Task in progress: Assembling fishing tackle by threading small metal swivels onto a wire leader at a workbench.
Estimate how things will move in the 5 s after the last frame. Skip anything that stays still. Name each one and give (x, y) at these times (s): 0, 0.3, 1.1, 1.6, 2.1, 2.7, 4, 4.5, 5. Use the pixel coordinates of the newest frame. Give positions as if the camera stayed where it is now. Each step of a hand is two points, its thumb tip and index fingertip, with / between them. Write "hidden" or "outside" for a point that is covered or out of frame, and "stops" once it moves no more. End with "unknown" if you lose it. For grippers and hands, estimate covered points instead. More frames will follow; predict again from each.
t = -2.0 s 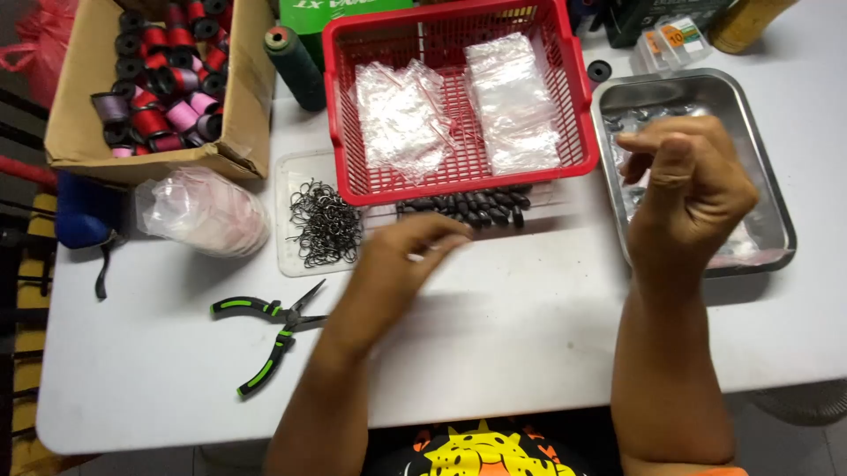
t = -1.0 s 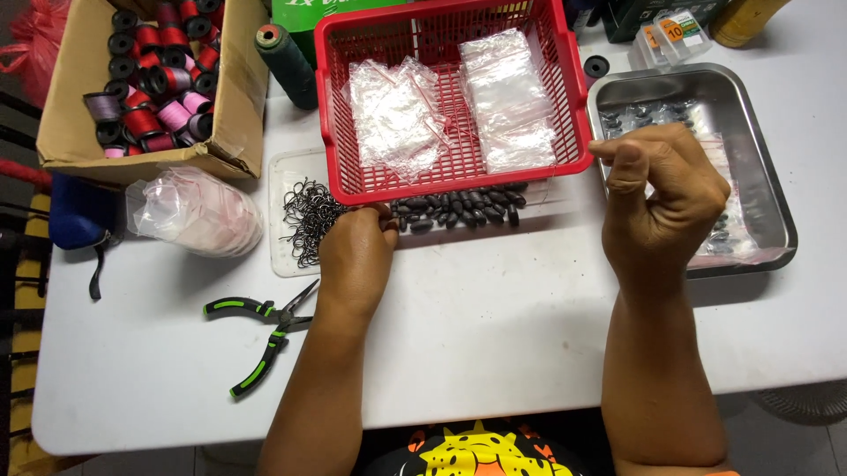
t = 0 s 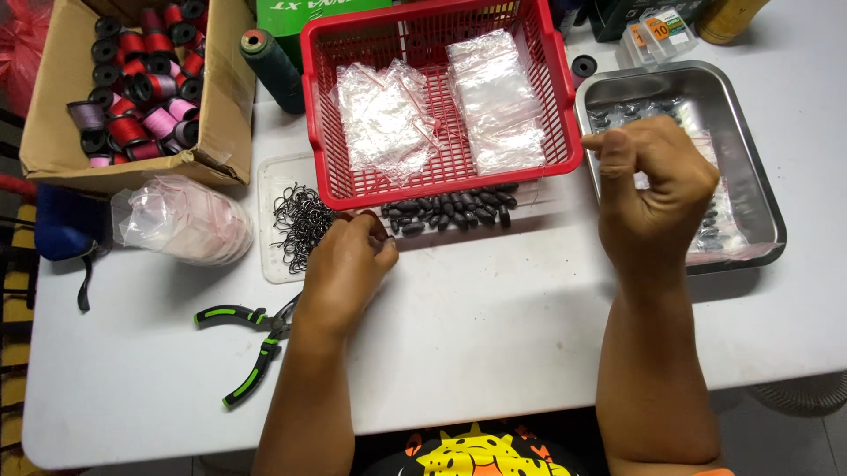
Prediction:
small dark oval sinker: (376, 243) (429, 266) (464, 240) (456, 224) (437, 222) (441, 217) (451, 168) (454, 168) (457, 163)
left hand: (390, 246)/(379, 238) (425, 278)/(423, 263) (464, 245)/(467, 228) (456, 227)/(456, 213) (443, 220)/(437, 209) (445, 222)/(442, 206) (468, 165)/(445, 163) (464, 165)/(452, 159) (462, 164)/(457, 155)
right hand: (617, 130)/(586, 145) (562, 142)/(560, 153) (579, 128)/(564, 134) (536, 150)/(525, 147) (496, 173)/(477, 160) (536, 166)/(514, 133) (514, 149)/(502, 122) stops

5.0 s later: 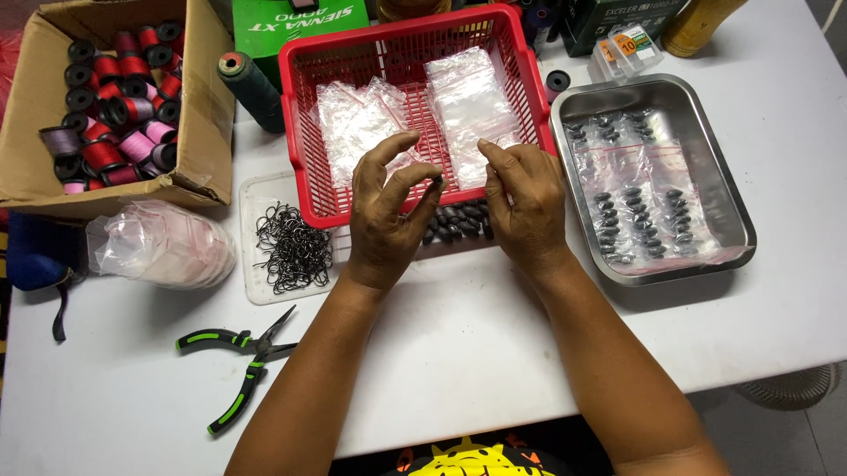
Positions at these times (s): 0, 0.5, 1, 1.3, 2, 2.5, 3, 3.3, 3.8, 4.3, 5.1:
left hand: (443, 181)/(438, 172) (442, 182)/(442, 169) (447, 188)/(435, 182) (451, 187)/(442, 176) (436, 174)/(430, 161) (443, 180)/(436, 169) (462, 190)/(435, 185) (461, 189)/(437, 185) (456, 184)/(441, 177) stops

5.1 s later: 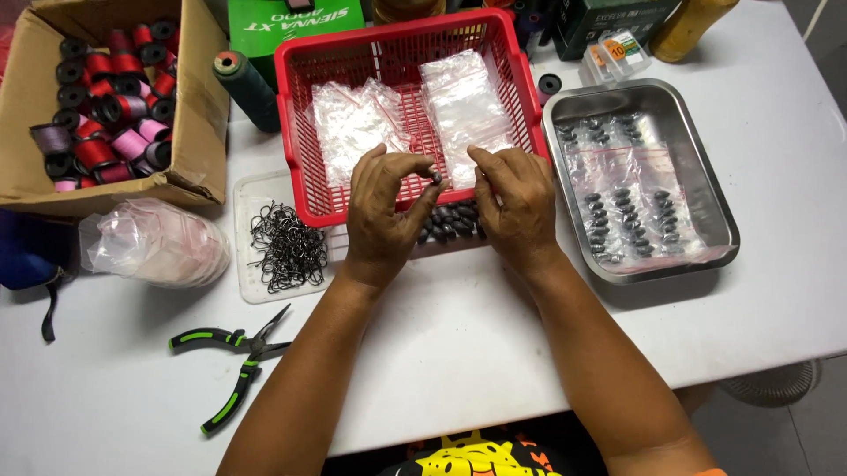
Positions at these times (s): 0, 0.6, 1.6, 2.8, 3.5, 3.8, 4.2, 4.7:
small dark oval sinker: (437, 177) (435, 180) (448, 182) hidden hidden (397, 131) (432, 167) (428, 161)
thin wire leader: hidden (481, 148) (488, 148) (474, 160) (466, 130) (461, 111) (467, 170) (463, 169)
left hand: (445, 186)/(433, 164) (443, 184)/(431, 172) (456, 193)/(448, 177) (431, 179)/(423, 171) (401, 113)/(395, 121) (405, 132)/(394, 119) (438, 179)/(428, 159) (438, 173)/(424, 161)
right hand: (480, 172)/(471, 155) (475, 176)/(466, 155) (461, 183)/(457, 156) (453, 205)/(448, 178) (511, 97)/(487, 71) (478, 110)/(464, 111) (509, 178)/(480, 168) (493, 199)/(472, 177)

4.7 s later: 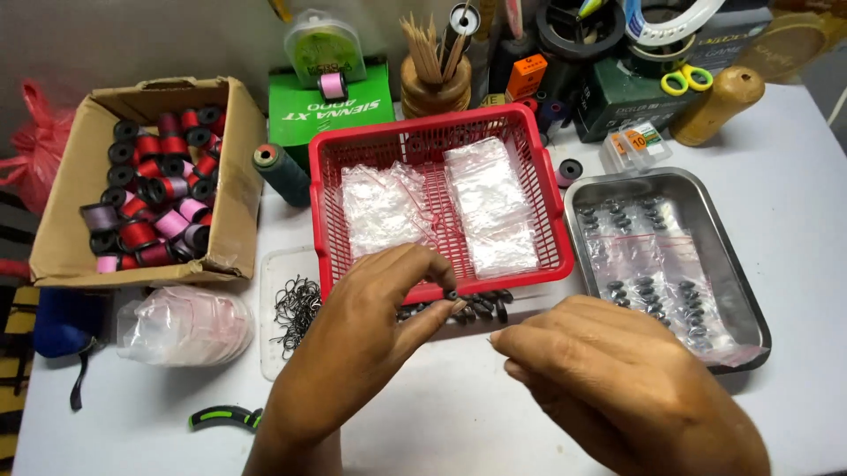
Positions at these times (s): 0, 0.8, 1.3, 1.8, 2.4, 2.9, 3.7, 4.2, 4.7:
small dark oval sinker: (451, 296) (459, 301) (459, 293) (410, 256) (406, 254) (416, 265) (415, 265) (415, 265) (422, 272)
thin wire leader: (487, 340) (502, 294) (510, 270) (529, 260) (528, 268) (462, 262) (445, 258) (437, 263) (438, 259)
left hand: (461, 309)/(447, 296) (470, 315)/(460, 300) (470, 305)/(459, 287) (418, 268)/(415, 253) (410, 261)/(407, 253) (416, 275)/(415, 261) (417, 273)/(414, 262) (418, 275)/(420, 263) (426, 281)/(423, 270)
right hand: (517, 377)/(496, 349) (537, 321)/(514, 293) (542, 299)/(525, 273) (560, 283)/(541, 259) (566, 291)/(547, 271) (481, 268)/(477, 260) (462, 263)/(455, 251) (453, 268)/(446, 257) (452, 269)/(448, 251)

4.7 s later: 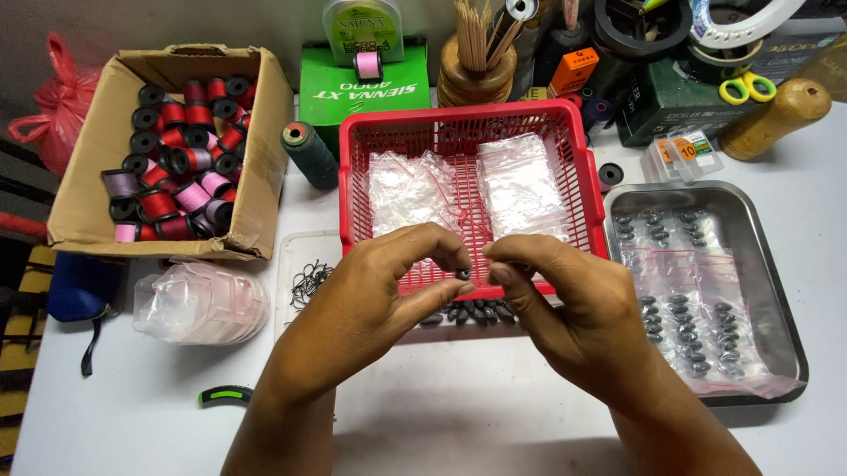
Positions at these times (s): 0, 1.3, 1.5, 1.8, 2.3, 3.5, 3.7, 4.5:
small dark oval sinker: (463, 275) (492, 295) (486, 291) (489, 282) (494, 291) (487, 335) (475, 333) (486, 331)
thin wire leader: (482, 262) (516, 281) (515, 273) (521, 260) (510, 269) (540, 331) (537, 334) (535, 350)
left hand: (468, 285)/(464, 272) (499, 318)/(502, 290) (499, 317)/(492, 295) (498, 303)/(492, 284) (489, 297)/(501, 289) (493, 337)/(481, 329) (489, 330)/(466, 331) (491, 333)/(483, 324)
right hand: (496, 274)/(493, 255) (537, 289)/(539, 261) (537, 277)/(535, 254) (538, 259)/(532, 250) (526, 251)/(513, 251) (571, 334)/(557, 322) (567, 339)/(553, 326) (559, 363)/(545, 342)

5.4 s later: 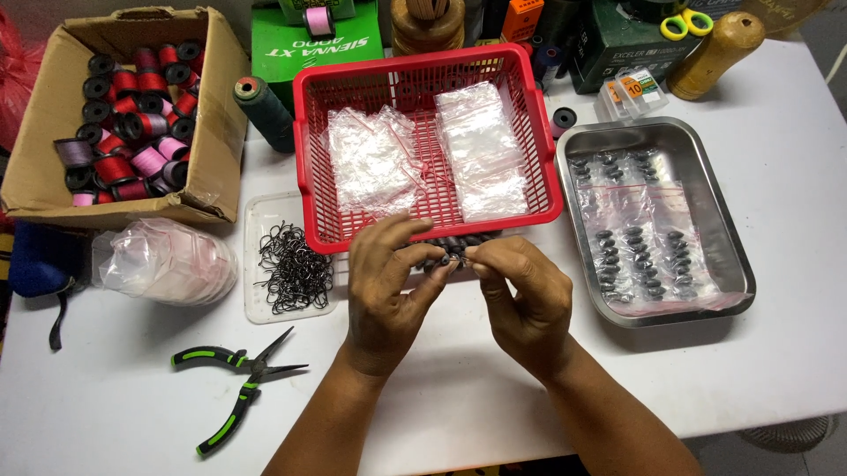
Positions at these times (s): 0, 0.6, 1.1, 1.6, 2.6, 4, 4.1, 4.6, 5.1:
thin wire leader: (462, 258) (481, 240) (480, 241) (476, 242) stops
left hand: (453, 263)/(443, 254) (460, 264)/(464, 246) (460, 262)/(466, 251) (458, 260)/(468, 248) (466, 266)/(462, 247) (459, 266)/(451, 251) stops
right hand: (483, 263)/(468, 252) (490, 222)/(488, 215) (490, 220)/(484, 219) (485, 224)/(478, 220) (481, 229)/(477, 224) (473, 233)/(473, 229) (484, 228)/(481, 223) stops

